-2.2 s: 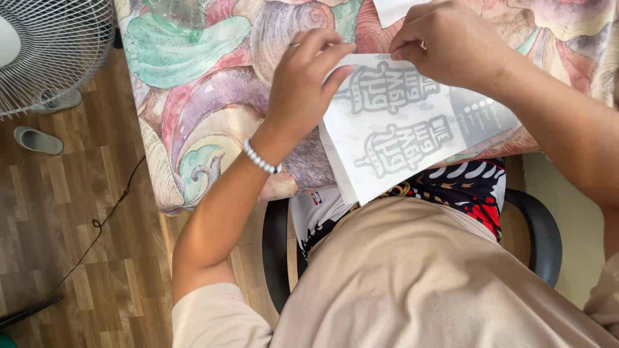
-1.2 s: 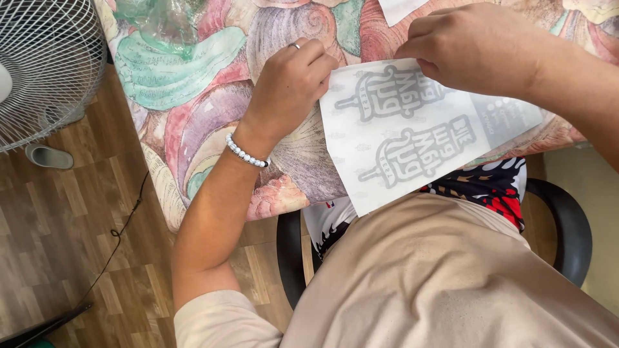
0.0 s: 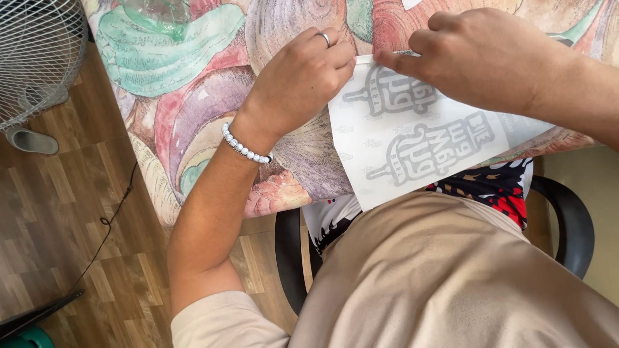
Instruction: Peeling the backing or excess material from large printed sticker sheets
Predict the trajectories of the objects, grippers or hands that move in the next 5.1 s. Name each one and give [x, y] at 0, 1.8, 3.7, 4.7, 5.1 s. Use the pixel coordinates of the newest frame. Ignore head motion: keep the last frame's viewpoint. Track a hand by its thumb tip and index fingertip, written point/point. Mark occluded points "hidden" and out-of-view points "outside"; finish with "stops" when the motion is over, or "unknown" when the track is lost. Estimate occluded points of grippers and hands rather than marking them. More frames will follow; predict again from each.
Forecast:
printed shawarma paper wrapper: [426, 124] [448, 116] [444, 118] [437, 122] [443, 111]
left hand: [339, 57]/[335, 76] [361, 89]/[386, 51] [372, 86]/[415, 48] [367, 76]/[394, 47] [365, 81]/[383, 55]
right hand: [437, 57]/[382, 58] [524, 20]/[494, 20] [545, 25]/[519, 4] [422, 52]/[430, 62] [479, 58]/[478, 58]

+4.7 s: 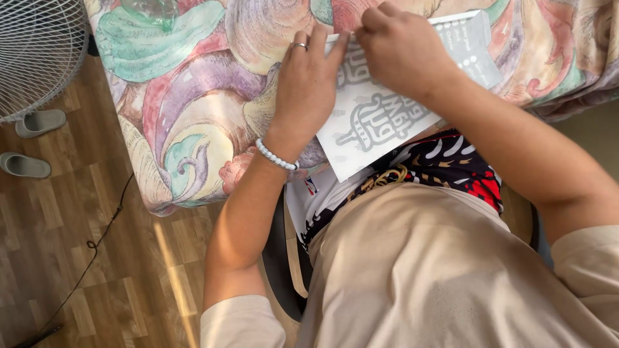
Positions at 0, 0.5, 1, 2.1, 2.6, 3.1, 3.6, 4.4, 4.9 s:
printed shawarma paper wrapper: [392, 97] [396, 88] [398, 89] outside [447, 38] [408, 51] [436, 59] [436, 62] [432, 60]
left hand: [326, 57]/[345, 31] [324, 61]/[337, 38] [368, 53]/[356, 28] [350, 29]/[352, 23] [343, 46]/[314, 4] [320, 56]/[327, 49] [359, 106]/[364, 98] [343, 117]/[358, 110] [336, 115]/[353, 115]
right hand: [372, 39]/[381, 47] [422, 44]/[421, 45] [467, 25]/[467, 35] outside/[478, 21] unknown

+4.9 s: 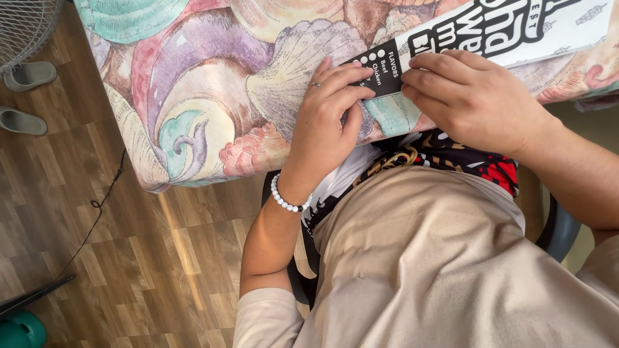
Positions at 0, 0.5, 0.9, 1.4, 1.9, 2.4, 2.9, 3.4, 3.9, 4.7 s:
printed shawarma paper wrapper: [479, 37] [472, 37] [473, 37] [472, 45] [467, 47] [470, 39] [482, 29] [470, 40] [474, 34] [470, 38]
left hand: [353, 97]/[373, 98] [347, 97]/[372, 96] [361, 99]/[368, 105] [353, 100]/[366, 109] [359, 100]/[368, 104] [362, 95]/[372, 98] [363, 96]/[372, 93] [356, 103]/[394, 89] [397, 88]/[404, 86] [386, 88]/[403, 86]
right hand: [414, 96]/[406, 86] [411, 89]/[407, 85] [437, 83]/[434, 81] [472, 77]/[462, 76] [508, 70]/[488, 69] [494, 66]/[491, 68] [397, 33]/[424, 51] outside/[595, 3] [529, 63]/[502, 60] [536, 66]/[519, 59]

